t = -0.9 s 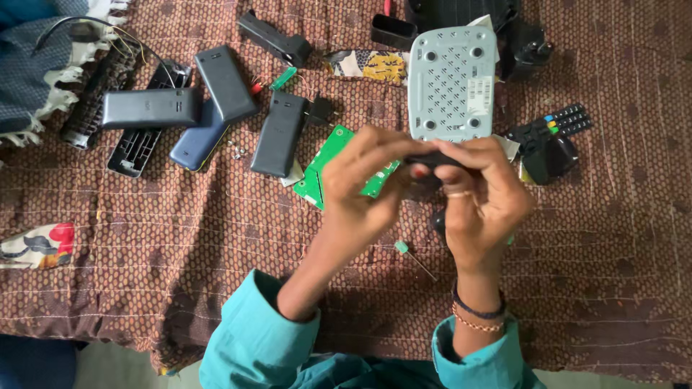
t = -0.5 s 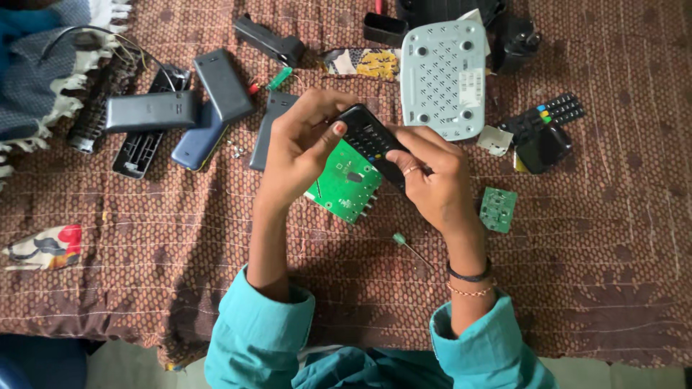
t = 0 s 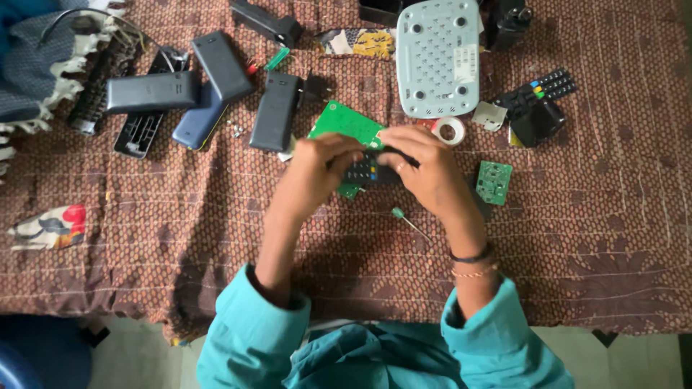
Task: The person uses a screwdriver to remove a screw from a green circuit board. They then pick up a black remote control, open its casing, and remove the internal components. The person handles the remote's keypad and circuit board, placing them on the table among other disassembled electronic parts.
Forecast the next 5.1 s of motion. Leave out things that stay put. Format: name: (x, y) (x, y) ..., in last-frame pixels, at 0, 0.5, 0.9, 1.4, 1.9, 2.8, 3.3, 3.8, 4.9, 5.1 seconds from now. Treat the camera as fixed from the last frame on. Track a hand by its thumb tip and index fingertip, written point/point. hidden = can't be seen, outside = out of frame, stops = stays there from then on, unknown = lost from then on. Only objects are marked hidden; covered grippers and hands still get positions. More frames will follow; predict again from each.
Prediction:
black remote control: (378, 168) (377, 221) (375, 221) (375, 222) (376, 225) (408, 111) (406, 105) (407, 120) (380, 111) (374, 123)
left hand: (351, 158)/(361, 143) (355, 238)/(353, 212) (355, 237)/(356, 214) (361, 234)/(356, 212) (363, 248)/(365, 209) (394, 121)/(395, 92) (388, 128)/(392, 93) (397, 135)/(401, 93) (367, 116)/(364, 87) (365, 120)/(369, 104)
right hand: (384, 159)/(383, 134) (391, 230)/(386, 206) (399, 228)/(388, 209) (395, 231)/(387, 210) (384, 238)/(381, 214) (414, 109)/(406, 95) (415, 109)/(422, 86) (407, 129)/(412, 105) (388, 127)/(396, 101) (374, 136)/(380, 118)

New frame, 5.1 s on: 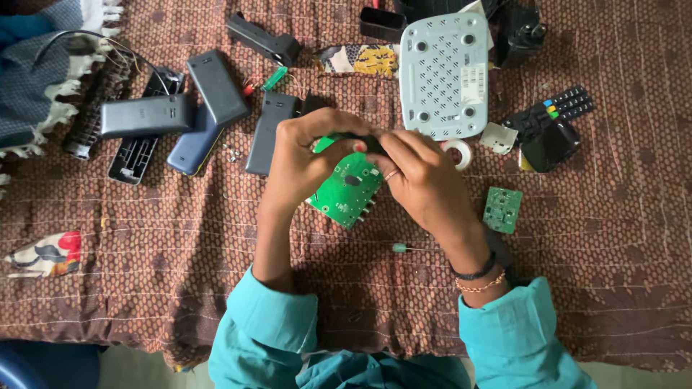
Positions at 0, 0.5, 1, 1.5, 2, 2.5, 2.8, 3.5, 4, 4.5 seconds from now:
black remote control: (373, 145) (346, 142) (363, 113) (362, 111) (381, 125) (424, 149) (403, 155) (380, 123) (381, 125) (357, 135)
left hand: (363, 142)/(366, 125) (312, 101)/(306, 90) (317, 102)/(302, 67) (325, 108)/(305, 65) (362, 141)/(358, 101) (407, 161)/(406, 128) (405, 169)/(412, 136) (354, 121)/(335, 90) (360, 131)/(348, 91) (331, 123)/(319, 96)
right hand: (373, 159)/(379, 139) (382, 198)/(384, 123) (405, 149)/(410, 123) (413, 145)/(422, 112) (417, 142)/(426, 118) (424, 166)/(444, 131) (402, 181)/(421, 148) (402, 171)/(418, 127) (403, 152)/(413, 118) (377, 169)/(380, 143)

